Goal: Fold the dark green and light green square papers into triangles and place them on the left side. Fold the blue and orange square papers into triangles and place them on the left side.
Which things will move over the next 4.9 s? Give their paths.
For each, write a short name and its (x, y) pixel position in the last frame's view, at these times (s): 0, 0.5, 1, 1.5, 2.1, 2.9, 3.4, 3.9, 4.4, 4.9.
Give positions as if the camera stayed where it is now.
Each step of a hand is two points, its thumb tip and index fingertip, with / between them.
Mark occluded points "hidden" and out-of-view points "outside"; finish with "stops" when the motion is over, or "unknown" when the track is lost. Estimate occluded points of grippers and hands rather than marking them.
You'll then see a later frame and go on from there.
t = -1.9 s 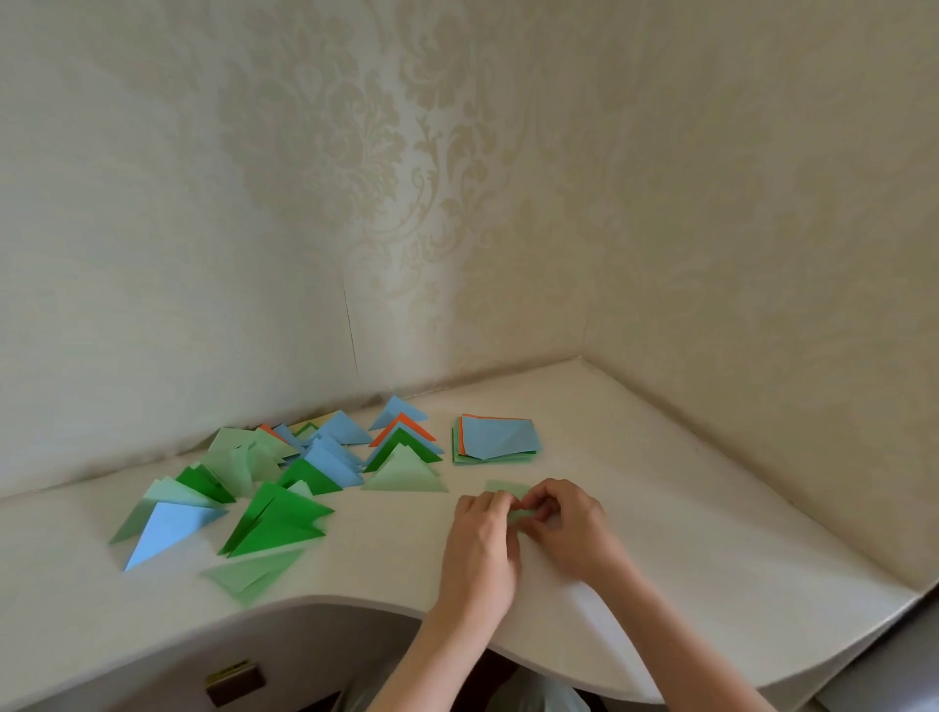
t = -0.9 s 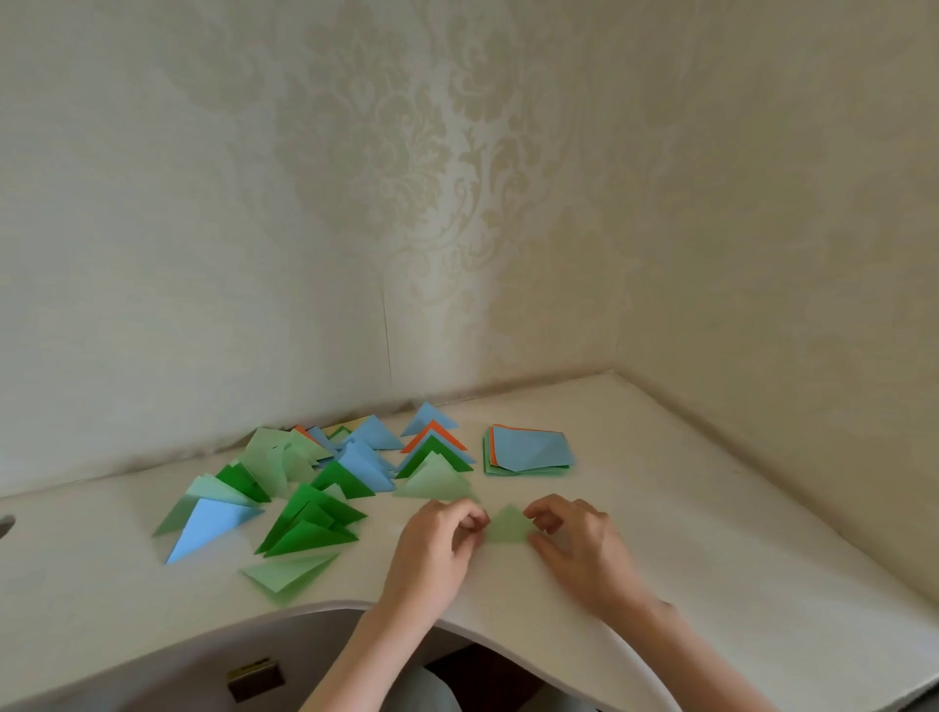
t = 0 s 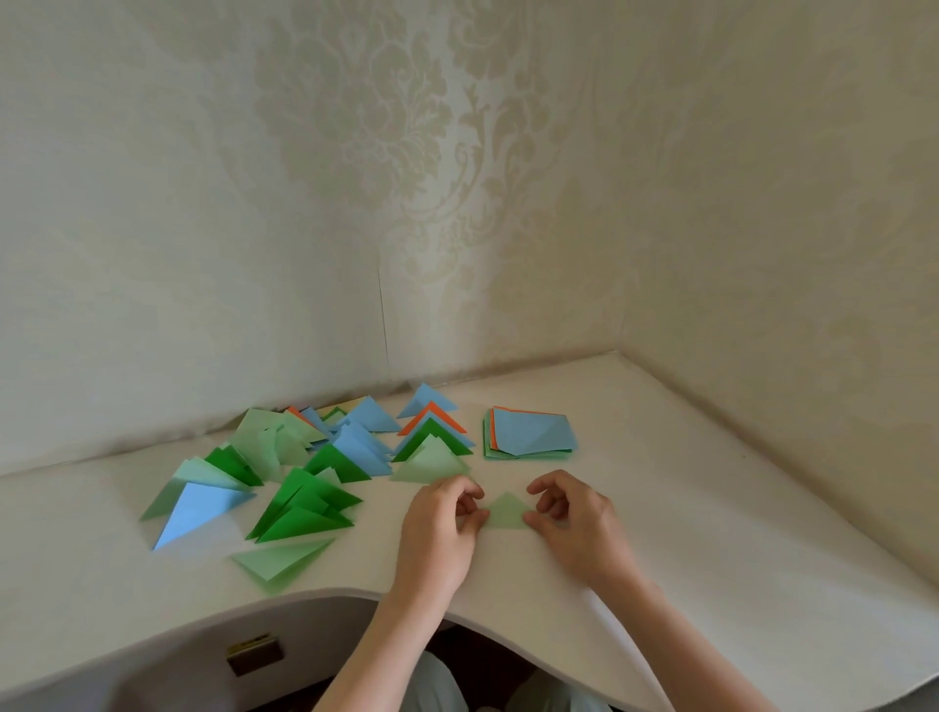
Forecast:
light green paper: (508, 512) (511, 511) (511, 513) (442, 472) (439, 472) (428, 474) stops
blue paper: (534, 432) (534, 432) (534, 432) (534, 432) (527, 429) (556, 493) (566, 495) stops
left hand: (485, 510)/(485, 498) (507, 504)/(490, 498) (497, 521)/(511, 497) (421, 487)/(428, 469) (418, 487)/(422, 479) (503, 510)/(515, 491) (547, 515)/(551, 497) (545, 513)/(551, 491) (506, 516)/(542, 495) (531, 516)/(542, 511)
right hand: (524, 518)/(530, 497) (539, 519)/(532, 505) (538, 519)/(532, 507) (516, 452)/(523, 430) (519, 444)/(514, 449) (561, 525)/(559, 525) (556, 530)/(554, 515) (548, 524)/(552, 502) (541, 523)/(550, 524) (565, 528)/(568, 524)

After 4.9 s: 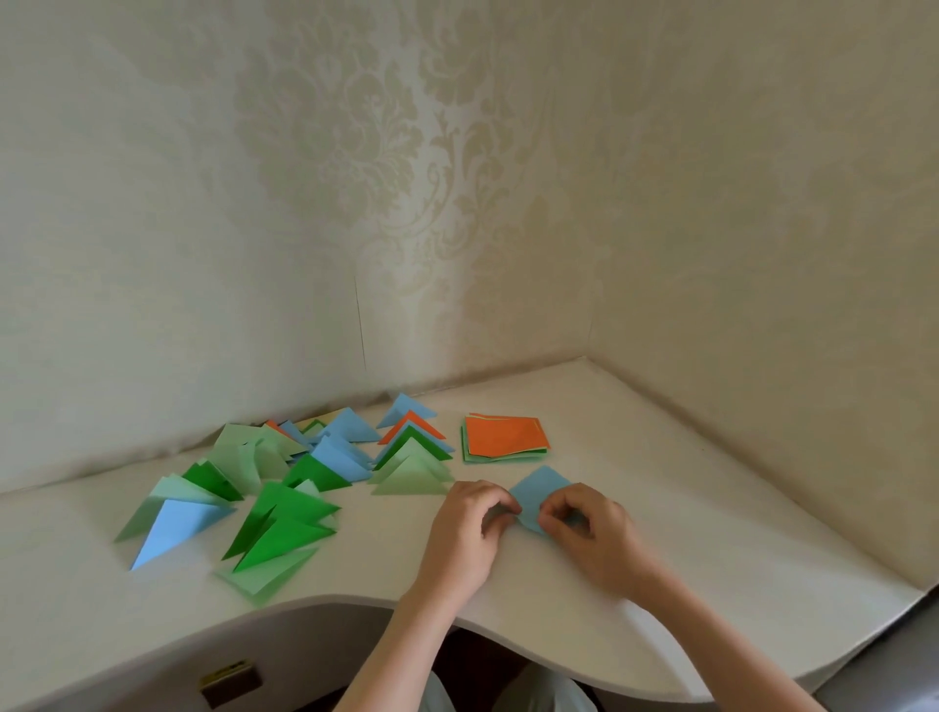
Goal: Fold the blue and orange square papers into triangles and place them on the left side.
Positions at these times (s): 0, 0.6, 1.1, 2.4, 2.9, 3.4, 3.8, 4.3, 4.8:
blue paper: (538, 498) (530, 502) (527, 504) (526, 515) (491, 511) (496, 497) stops
left hand: (510, 514)/(520, 508) (523, 511)/(527, 501) (522, 513)/(512, 490) (529, 551)/(516, 512) (457, 521)/(473, 506) (492, 508)/(478, 493) (472, 506)/(469, 487) (456, 504)/(461, 495) (492, 502)/(482, 479)
right hand: (542, 524)/(545, 519) (535, 525)/(547, 531) (532, 530)/(553, 532) (590, 545)/(545, 493) (519, 520)/(514, 502) (498, 501)/(510, 490) (499, 507)/(513, 483) (524, 513)/(522, 495) (523, 512)/(520, 496)

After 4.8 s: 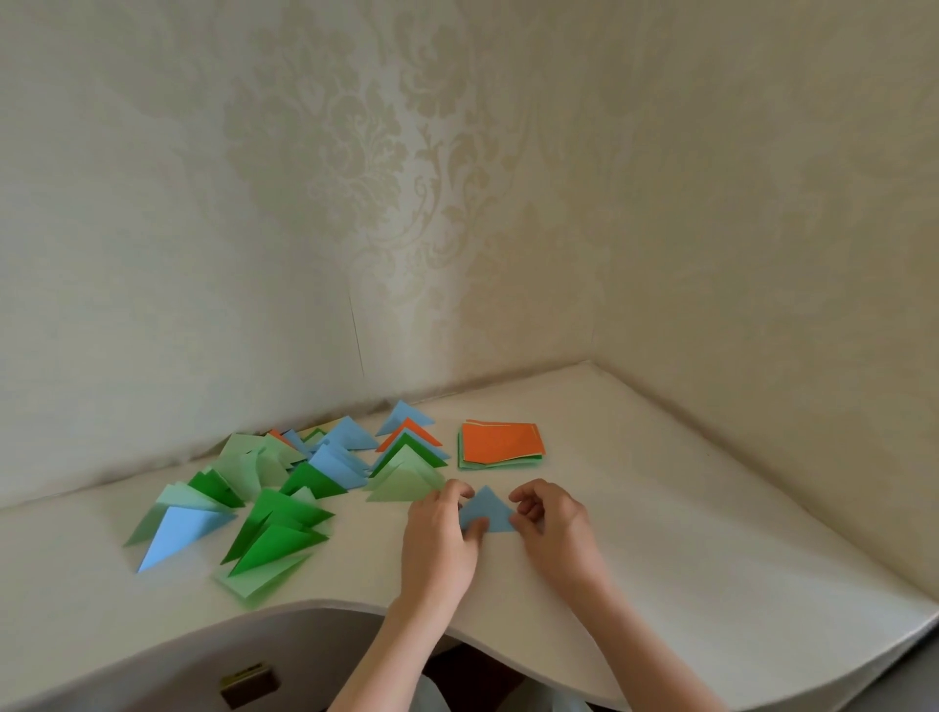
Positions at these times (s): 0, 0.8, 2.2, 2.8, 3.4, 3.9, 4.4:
blue paper: (487, 511) (414, 493) (398, 493) stops
orange paper: (502, 442) (502, 442) (523, 493) (531, 497) stops
left hand: (483, 509)/(473, 485) (400, 494)/(402, 477) (457, 508)/(457, 487) (517, 514)/(516, 496) (505, 512)/(514, 498) (486, 525)/(512, 496) (496, 513)/(508, 507)
right hand: (516, 519)/(512, 503) (486, 466)/(490, 443) (517, 521)/(511, 518) (520, 520)/(522, 505) (529, 526)/(528, 503) (525, 520)/(535, 524) (539, 522)/(542, 508)

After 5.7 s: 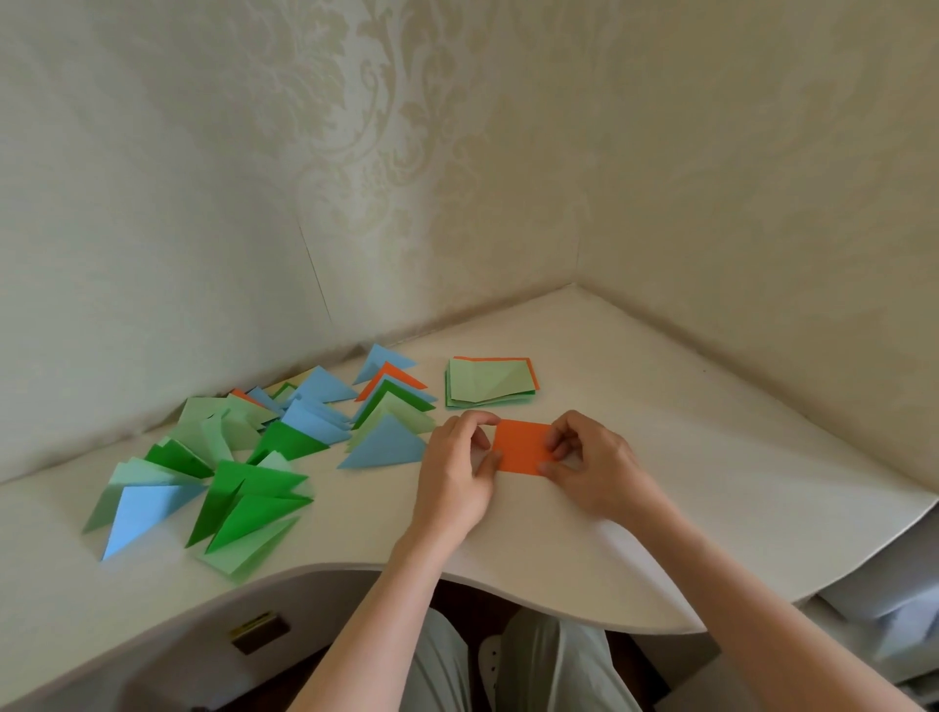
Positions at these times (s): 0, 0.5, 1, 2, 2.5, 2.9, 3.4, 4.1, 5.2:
orange paper: (522, 446) (535, 448) (521, 477) (479, 458) (479, 464) (482, 464) (485, 466) (391, 454) (400, 447)
left hand: (495, 450)/(500, 423) (522, 470)/(537, 432) (535, 488)/(526, 447) (481, 457)/(464, 444) (450, 470)/(452, 452) (454, 464)/(455, 444) (489, 470)/(485, 441) (382, 455)/(385, 428) (398, 451)/(387, 447)
right hand: (543, 467)/(551, 447) (541, 466)/(548, 452) (571, 501)/(537, 438) (485, 452)/(502, 432) (506, 460)/(514, 429) (506, 459)/(509, 436) (504, 459)/(507, 438) (480, 406)/(482, 384) (506, 416)/(511, 416)

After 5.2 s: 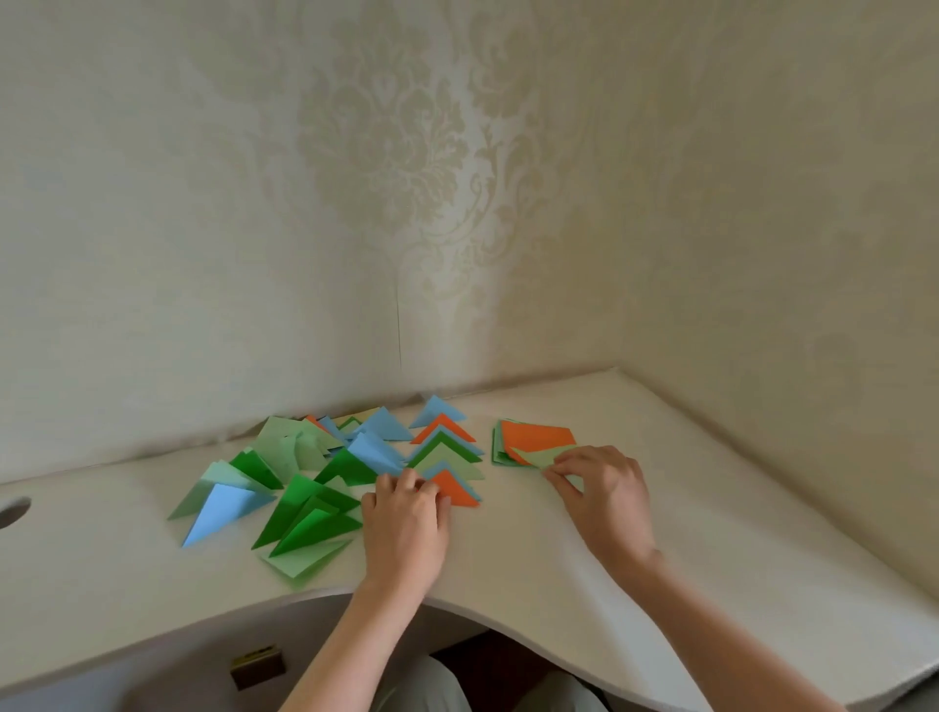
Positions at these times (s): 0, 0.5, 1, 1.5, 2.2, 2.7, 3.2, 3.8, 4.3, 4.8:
light green paper: (544, 458) (564, 504) (575, 500) (574, 498) (565, 503) (569, 506) (565, 512) (561, 511) (562, 515) (568, 508)
left hand: (447, 495)/(437, 490) (511, 520)/(530, 496) (551, 513)/(559, 499) (552, 513)/(561, 496) (520, 522)/(549, 495) (544, 516)/(555, 503) (553, 512)/(550, 496) (561, 515)/(552, 491) (534, 509)/(552, 496) (586, 540)/(577, 507)
right hand: (550, 479)/(555, 480) (560, 535)/(561, 538) (556, 523)/(565, 527) (556, 524)/(571, 518) (564, 523)/(567, 527) (584, 528)/(587, 524) (573, 527)/(582, 538) (562, 534)/(582, 518) (577, 539)/(587, 519) (588, 542)/(584, 519)

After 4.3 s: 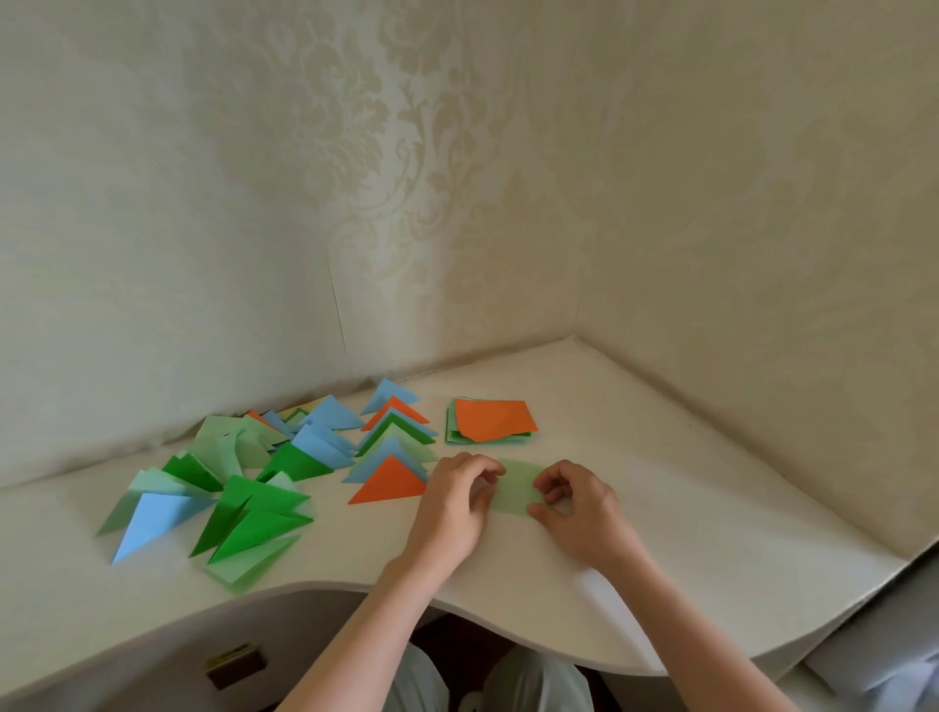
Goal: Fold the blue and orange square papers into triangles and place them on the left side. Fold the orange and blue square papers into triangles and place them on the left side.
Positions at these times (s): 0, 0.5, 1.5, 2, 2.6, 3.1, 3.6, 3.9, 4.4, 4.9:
light green paper: (516, 487) (522, 481) (481, 490) (480, 494) (478, 497) (479, 493) (445, 486) (393, 493) (388, 474) (394, 475)
left hand: (487, 484)/(504, 470) (536, 510)/(528, 478) (464, 497)/(460, 483) (454, 500)/(452, 477) (440, 500)/(450, 480) (484, 500)/(465, 478) (444, 493)/(443, 473) (388, 501)/(386, 481) (381, 491)/(389, 486) (381, 491)/(387, 487)
right hand: (532, 509)/(540, 489) (541, 512)/(536, 489) (488, 493)/(506, 485) (489, 497)/(500, 473) (509, 502)/(503, 480) (510, 498)/(503, 482) (508, 480)/(507, 474) (484, 457)/(489, 446) (473, 434)/(473, 435) (485, 445)/(487, 447)

